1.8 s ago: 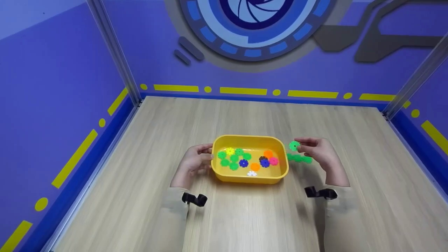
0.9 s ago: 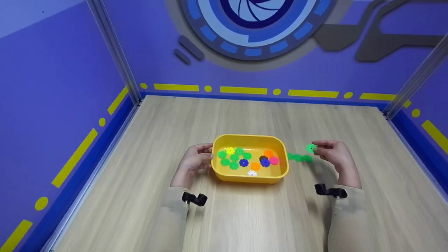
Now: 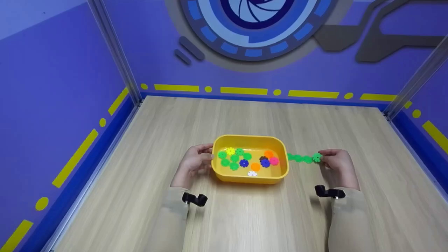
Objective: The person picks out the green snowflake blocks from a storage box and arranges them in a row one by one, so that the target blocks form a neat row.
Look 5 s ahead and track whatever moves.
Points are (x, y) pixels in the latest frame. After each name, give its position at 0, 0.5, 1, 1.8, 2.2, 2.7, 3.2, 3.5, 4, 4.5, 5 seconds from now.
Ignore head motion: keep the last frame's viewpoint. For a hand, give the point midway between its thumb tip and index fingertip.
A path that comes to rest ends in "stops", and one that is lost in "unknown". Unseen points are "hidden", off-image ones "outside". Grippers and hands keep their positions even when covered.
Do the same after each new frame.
right hand: (321, 158) (322, 159) (324, 159) (326, 156) (322, 148) (305, 142) (285, 141) (268, 142) (255, 149) (250, 156) (250, 161)

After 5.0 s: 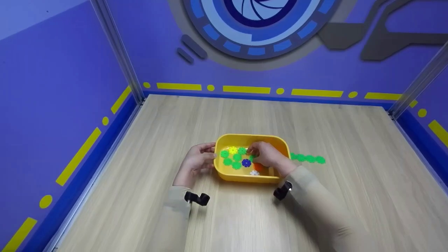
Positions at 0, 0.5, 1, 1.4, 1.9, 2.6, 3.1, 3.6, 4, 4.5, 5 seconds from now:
green snowflake block: (252, 157) (256, 157) (261, 156) (269, 152) (277, 149) (298, 144) (312, 143) (322, 145) (329, 149) (332, 155) (330, 159)
right hand: (253, 160) (258, 159) (263, 156) (271, 153) (281, 150) (302, 144) (317, 142) (327, 145) (333, 150) (336, 156) (336, 160)

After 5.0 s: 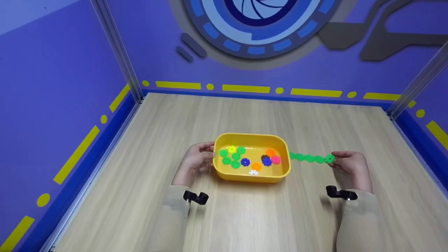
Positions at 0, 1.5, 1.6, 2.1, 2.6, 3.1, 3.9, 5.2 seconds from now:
green snowflake block: (242, 150) (242, 150) (242, 150) (242, 150) (242, 150) (242, 150) (242, 150) (256, 157)
right hand: (335, 159) (335, 150) (333, 147) (315, 141) (291, 142) (263, 145) (244, 151) (259, 157)

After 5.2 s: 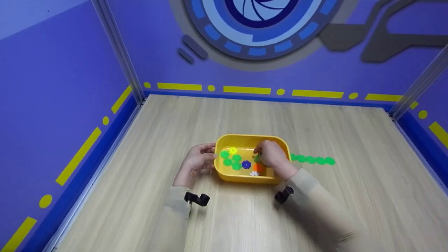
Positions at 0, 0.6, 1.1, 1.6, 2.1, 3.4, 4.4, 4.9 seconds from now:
green snowflake block: (257, 158) (265, 153) (275, 150) (286, 147) (297, 145) (334, 148) (341, 160) (340, 161)
right hand: (260, 158) (268, 154) (278, 150) (289, 148) (301, 144) (339, 147) (346, 162) (346, 162)

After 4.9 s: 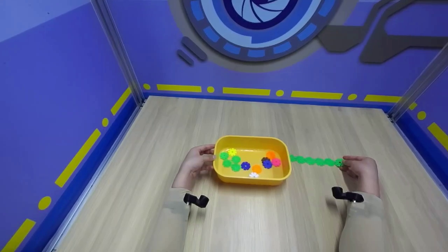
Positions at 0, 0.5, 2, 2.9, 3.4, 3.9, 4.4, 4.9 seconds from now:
right hand: (345, 163) (349, 162) (338, 144) (295, 142) (265, 147) (245, 152) (239, 156) (239, 162)

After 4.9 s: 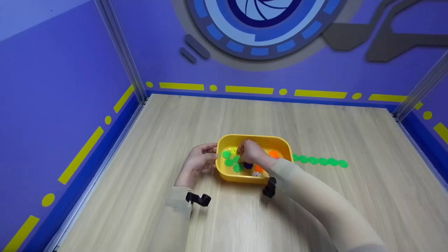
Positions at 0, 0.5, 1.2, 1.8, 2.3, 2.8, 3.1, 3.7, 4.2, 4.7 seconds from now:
green snowflake block: (237, 160) (237, 160) (239, 160) (245, 159) (256, 154) (276, 148) (289, 147) (318, 151) (335, 154) (350, 160)
right hand: (241, 160) (240, 160) (243, 161) (249, 158) (260, 153) (279, 148) (294, 147) (321, 150) (339, 154) (353, 161)

